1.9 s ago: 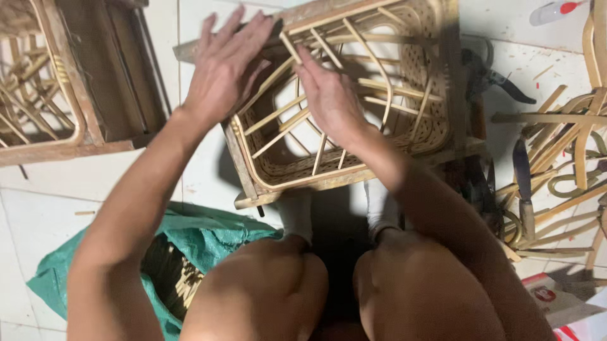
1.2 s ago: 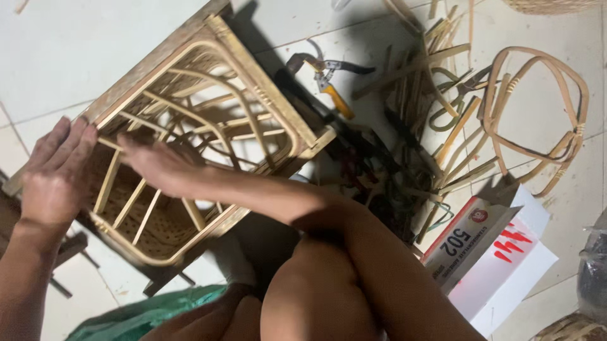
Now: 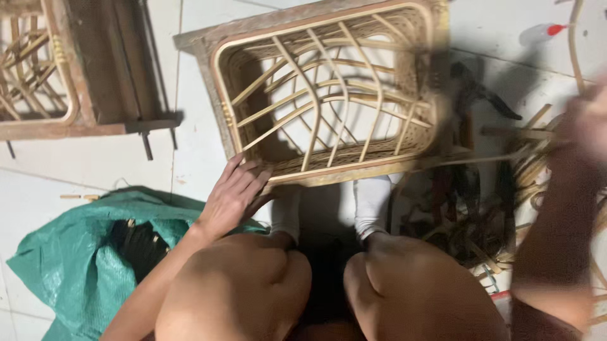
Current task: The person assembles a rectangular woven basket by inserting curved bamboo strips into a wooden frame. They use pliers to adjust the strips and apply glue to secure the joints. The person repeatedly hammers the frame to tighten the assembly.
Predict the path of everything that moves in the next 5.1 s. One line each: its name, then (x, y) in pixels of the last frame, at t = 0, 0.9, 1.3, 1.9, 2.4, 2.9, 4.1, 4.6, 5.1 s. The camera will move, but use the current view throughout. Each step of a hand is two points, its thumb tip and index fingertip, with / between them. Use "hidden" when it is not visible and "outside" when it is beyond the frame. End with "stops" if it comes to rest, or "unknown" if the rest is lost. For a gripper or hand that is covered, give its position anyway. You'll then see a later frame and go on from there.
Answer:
wooden frame with woven basket: (322, 93) (334, 92) (352, 87) (353, 88) (324, 84) (333, 91) (299, 77) (307, 82) (292, 90)
hammer: hidden hidden hidden hidden hidden (461, 113) (255, 137) (261, 181) (361, 180)
curved bamboo strip: hidden (297, 126) (306, 120) (305, 116) (267, 93) stops
left hand: (255, 189)/(269, 167) (260, 173)/(261, 153) (257, 37)/(266, 4) (248, 45)/(268, 12) (267, 190)/(284, 171) (273, 185)/(282, 161) (186, 135)/(194, 134) (188, 136)/(193, 134) (234, 177)/(267, 165)

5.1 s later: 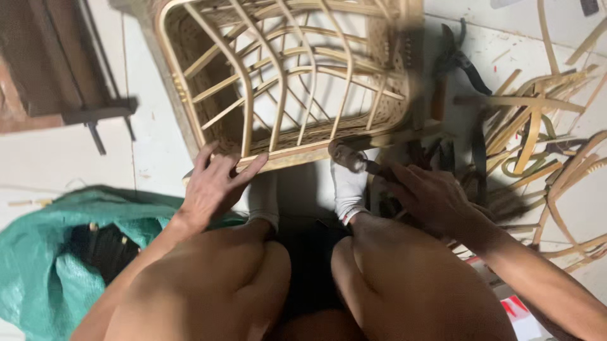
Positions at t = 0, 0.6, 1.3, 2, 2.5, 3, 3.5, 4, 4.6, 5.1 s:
wooden frame with woven basket: (285, 74) (277, 62) (290, 75) (306, 75) (300, 55) (300, 55) (271, 46) (254, 44) (270, 42) (274, 41)
hammer: (365, 164) (439, 132) outside outside outside (201, 70) outside outside (388, 129) (352, 143)
left hand: (231, 174)/(265, 157) (239, 172)/(261, 158) (202, 128)/(187, 106) (211, 125)/(190, 100) (225, 136)/(173, 111) (222, 192)/(223, 197) (159, 112)/(163, 113) (197, 73)/(163, 50) (245, 117)/(231, 91) (242, 115)/(227, 89)
right hand: (390, 189)/(385, 161) (447, 163)/(457, 143) outside (320, 1)/outside (196, 10)/outside (242, 91)/(231, 69) outside (405, 42)/(413, 45) (395, 157)/(399, 129) (376, 173)/(371, 157)

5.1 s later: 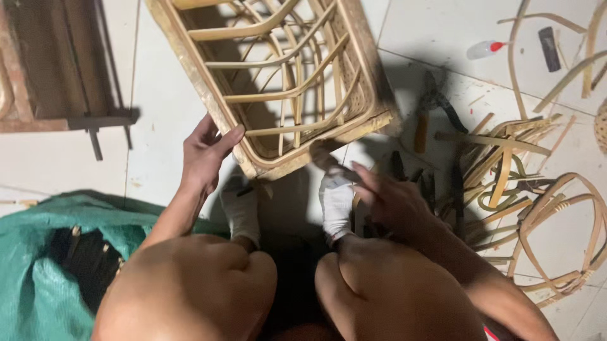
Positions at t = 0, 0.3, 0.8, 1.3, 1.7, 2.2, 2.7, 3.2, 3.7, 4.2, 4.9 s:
wooden frame with woven basket: (275, 71) (270, 64) (270, 61) (277, 64) (284, 53) (274, 57) (280, 49) (279, 47) (271, 46) (273, 54) (258, 67)
hammer: (340, 167) (379, 142) (409, 94) (293, 49) (263, 139) (399, 73) outside (412, 93) (405, 164) (387, 164) (387, 164)
glue bottle with red cap: (485, 49) (485, 49) (485, 49) (485, 49) (485, 49) (485, 49) (485, 49) (485, 49) (485, 49) (485, 49) (464, 23)
left hand: (240, 133)/(229, 109) (240, 132)/(229, 110) (244, 138)/(226, 112) (262, 171)/(224, 122) (264, 193)/(245, 143) (286, 193)/(276, 158) (285, 187)/(297, 161) (287, 179)/(294, 153) (271, 196)/(252, 166) (264, 188)/(244, 184) (166, 34)/(103, 2)
right hand: (360, 196)/(356, 182) (390, 170)/(395, 144) (424, 128)/(419, 120) (303, 80)/(289, 51) (280, 159)/(260, 126) (413, 114)/(407, 111) outside (427, 118)/(428, 92) (410, 192)/(418, 182) (418, 169)/(421, 171) (446, 32)/(460, 23)

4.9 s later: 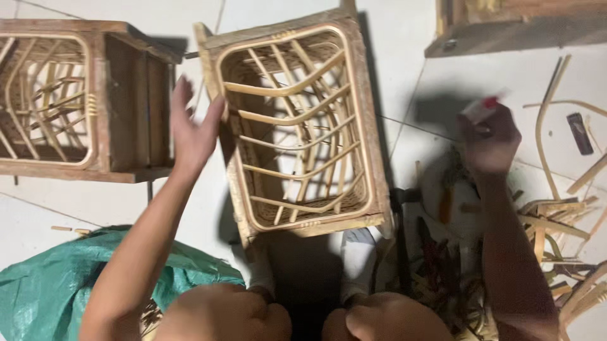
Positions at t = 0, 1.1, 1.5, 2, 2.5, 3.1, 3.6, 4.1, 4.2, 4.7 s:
wooden frame with woven basket: (292, 128) (298, 136) stops
glue bottle with red cap: (480, 110) (287, 54) (281, 54) (311, 47) (334, 44) (347, 40) (358, 36) (322, 49) (318, 51) (313, 48)
left hand: (223, 98)/(181, 72) (232, 84)/(208, 64) stops
right hand: (462, 117)/(475, 111) (280, 52)/(277, 31) (279, 50)/(275, 31) (312, 40)/(309, 26) (333, 42)/(331, 24) (349, 37)/(348, 19) (364, 28)/(361, 13) (325, 44)/(321, 27) (319, 47)/(316, 31) (319, 37)/(309, 25)

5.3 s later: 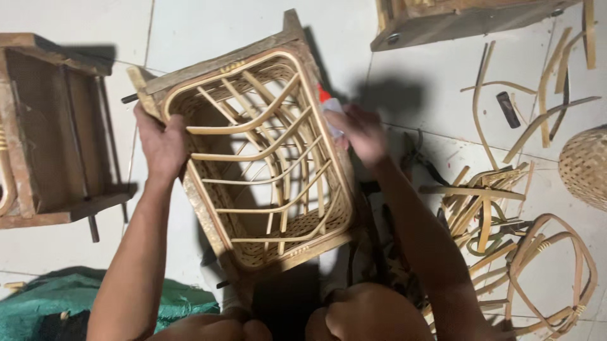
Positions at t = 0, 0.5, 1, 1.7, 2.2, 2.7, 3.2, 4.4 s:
wooden frame with woven basket: (258, 159) (256, 159) (252, 158) (253, 159) (253, 156) (252, 146) (252, 147) (246, 142)
glue bottle with red cap: (331, 112) (325, 104) (334, 129) (338, 151) (342, 155) (359, 189) (358, 191) (375, 232)
left hand: (175, 120)/(155, 98) (173, 123)/(152, 102) (171, 121)/(150, 98) (172, 119)/(138, 97) (176, 114)/(128, 98) (176, 109)/(130, 89) (176, 109)/(131, 91) (172, 101)/(127, 83)
right hand: (331, 115)/(332, 124) (324, 102)/(328, 117) (336, 127)/(334, 137) (340, 151)/(338, 159) (345, 155)/(341, 165) (360, 189)/(357, 197) (360, 190)/(360, 202) (374, 232)/(376, 244)

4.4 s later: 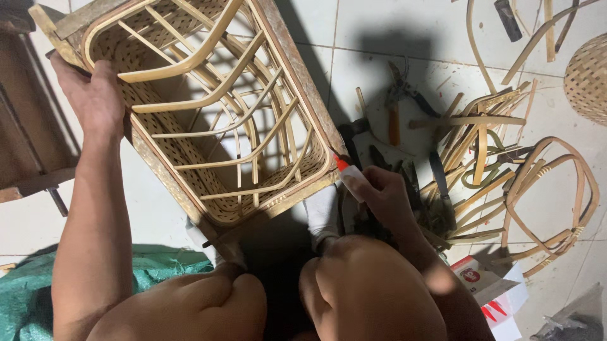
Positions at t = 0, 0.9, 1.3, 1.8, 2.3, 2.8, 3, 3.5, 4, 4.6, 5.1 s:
wooden frame with woven basket: (209, 106) (218, 87) (211, 93) (212, 98) (216, 98) (220, 99) (218, 98) (221, 100) (216, 100) (214, 99) (213, 94)
glue bottle with red cap: (353, 179) (343, 160) (327, 151) (319, 164) (311, 161) (292, 165) (291, 164) (272, 173) (252, 183) (234, 193) (219, 181)
left hand: (107, 71)/(51, 58) (82, 53)/(70, 28) (178, 209)/(158, 187) (196, 216)/(170, 189) (197, 211)/(170, 184) (197, 209)/(169, 183) (197, 209)/(169, 183) (201, 210)/(171, 183) stops
right hand: (350, 178)/(356, 192) (353, 172)/(350, 144) (343, 163)/(332, 140) (332, 175)/(323, 153) (326, 175)/(317, 151) (308, 179)/(295, 156) (307, 180)/(295, 157) (289, 184)/(274, 165) (269, 192)/(249, 172) (249, 201)/(234, 185) (243, 187)/(215, 174)

